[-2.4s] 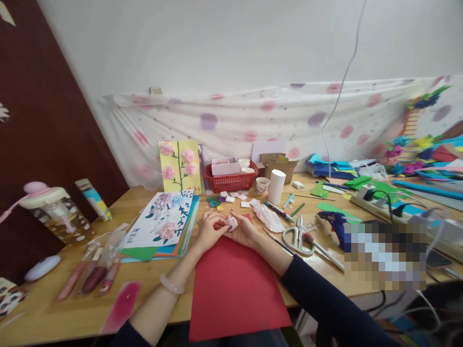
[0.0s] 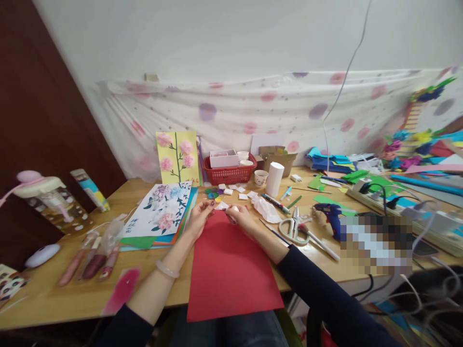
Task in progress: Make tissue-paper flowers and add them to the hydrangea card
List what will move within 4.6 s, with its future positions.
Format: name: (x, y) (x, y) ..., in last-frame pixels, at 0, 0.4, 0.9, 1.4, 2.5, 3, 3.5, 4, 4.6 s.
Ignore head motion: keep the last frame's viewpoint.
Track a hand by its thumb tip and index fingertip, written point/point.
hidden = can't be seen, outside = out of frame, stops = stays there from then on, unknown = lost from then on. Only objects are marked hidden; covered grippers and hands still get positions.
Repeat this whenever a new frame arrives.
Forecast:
layered white tissue square: (221, 206) (222, 207) (222, 207) (221, 207) (221, 225) (218, 210) stops
left hand: (213, 202)/(215, 201) (216, 204)/(217, 205) (216, 204)/(217, 204) (217, 205)/(218, 207) (223, 221)/(220, 219) (216, 206)/(217, 206) stops

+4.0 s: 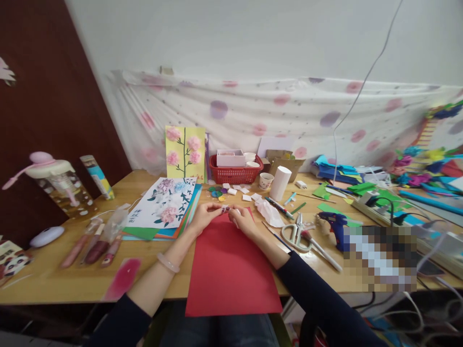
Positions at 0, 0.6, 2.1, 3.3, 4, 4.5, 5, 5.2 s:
bunch of white tissue squares: hidden hidden (243, 207) (237, 213) (238, 211) (239, 215) (239, 219) hidden
layered white tissue square: (226, 208) (225, 208) (218, 203) (225, 214) (224, 210) (212, 205) (224, 213) (218, 215)
left hand: (223, 206)/(223, 207) (223, 207)/(223, 204) (217, 202)/(218, 202) (227, 213)/(226, 214) (222, 206)/(224, 205) (215, 202)/(215, 200) (223, 207)/(222, 203) (218, 208)/(217, 203)
right hand: (228, 210)/(228, 215) (229, 210)/(229, 216) (234, 204)/(234, 205) (228, 214)/(225, 216) (227, 211)/(226, 213) (229, 207)/(230, 205) (226, 209)/(226, 206) (229, 208)/(230, 205)

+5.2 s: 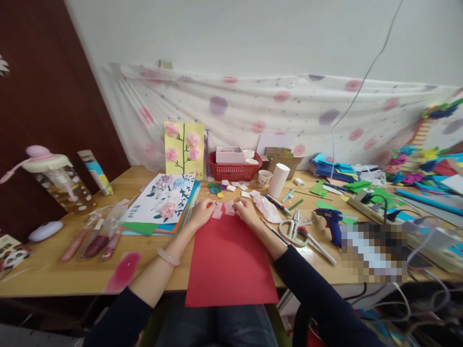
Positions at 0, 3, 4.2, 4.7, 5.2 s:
thin white tissue piece: hidden hidden hidden (223, 196) (167, 186)
right hand: (228, 204)/(229, 201) (247, 190)/(233, 194) (240, 193)/(228, 199) (234, 197)/(233, 200) (242, 193)/(231, 196)

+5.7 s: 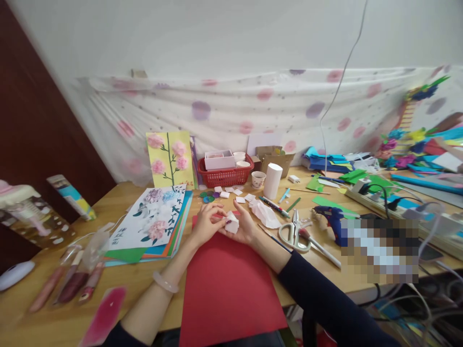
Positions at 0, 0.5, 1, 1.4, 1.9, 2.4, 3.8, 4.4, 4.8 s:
thin white tissue piece: hidden hidden (222, 218) (153, 206) hidden hidden hidden hidden hidden
left hand: (225, 219)/(227, 217) (220, 214)/(222, 215) (222, 213)/(219, 215) (163, 196)/(157, 192) (235, 229)/(235, 224) (228, 225)/(229, 227) (219, 214)/(213, 209) (205, 207)/(202, 203) (213, 211)/(212, 212)
right hand: (232, 202)/(216, 209) (232, 202)/(218, 210) (232, 203)/(218, 211) (236, 201)/(220, 207) (237, 202)/(222, 207) (235, 204)/(223, 208) (218, 218)/(218, 222) (223, 216)/(222, 219) (220, 217)/(223, 222)

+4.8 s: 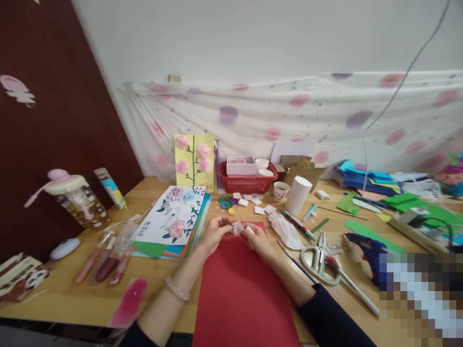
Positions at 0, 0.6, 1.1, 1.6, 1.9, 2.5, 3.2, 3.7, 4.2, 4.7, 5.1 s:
bunch of white tissue squares: (248, 239) (248, 228) (248, 231) (248, 227) stops
left hand: (233, 221)/(231, 221) (235, 220)/(236, 215) (246, 232)/(245, 229) (247, 225)/(246, 225) (245, 229)/(244, 224) (244, 228)/(246, 226) (232, 218)/(236, 217) (242, 224)/(241, 220) (237, 222)/(240, 219) (235, 221)/(240, 221) (232, 215)/(231, 216)
right hand: (239, 228)/(242, 234) (250, 214)/(242, 215) (246, 217)/(241, 216) (245, 211)/(241, 214) (247, 210)/(240, 213) (246, 209)/(239, 214) (245, 212)/(236, 216) (243, 216)/(238, 215) stops

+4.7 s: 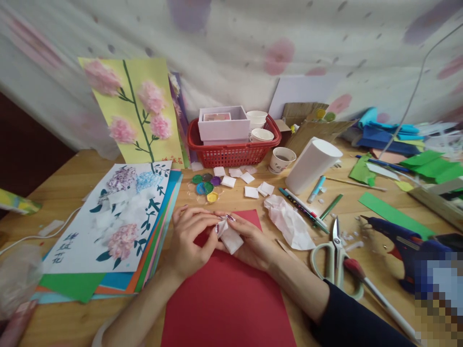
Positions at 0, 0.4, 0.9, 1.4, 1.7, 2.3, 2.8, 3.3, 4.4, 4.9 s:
bunch of white tissue squares: (231, 237) (232, 232) (236, 232) (239, 235) (244, 236) (235, 244) (234, 240) (232, 252) (229, 257) (230, 262)
layered white tissue square: (221, 227) (211, 220) (206, 216) (211, 223) (212, 217) (219, 230) (220, 222) (218, 242) stops
left hand: (214, 227)/(222, 226) (208, 218)/(206, 219) (202, 212)/(200, 213) (212, 220)/(200, 222) (217, 223)/(206, 213) (227, 241)/(217, 223) (212, 221)/(216, 222) (213, 240)/(219, 237) (212, 243)/(222, 237) (213, 242)/(223, 238)
right hand: (228, 220)/(221, 213) (226, 224)/(222, 217) (231, 227)/(228, 218) (233, 237)/(234, 221) (237, 227)/(236, 231) (221, 226)/(226, 235) (224, 221)/(223, 230) (223, 243)/(219, 254) stops

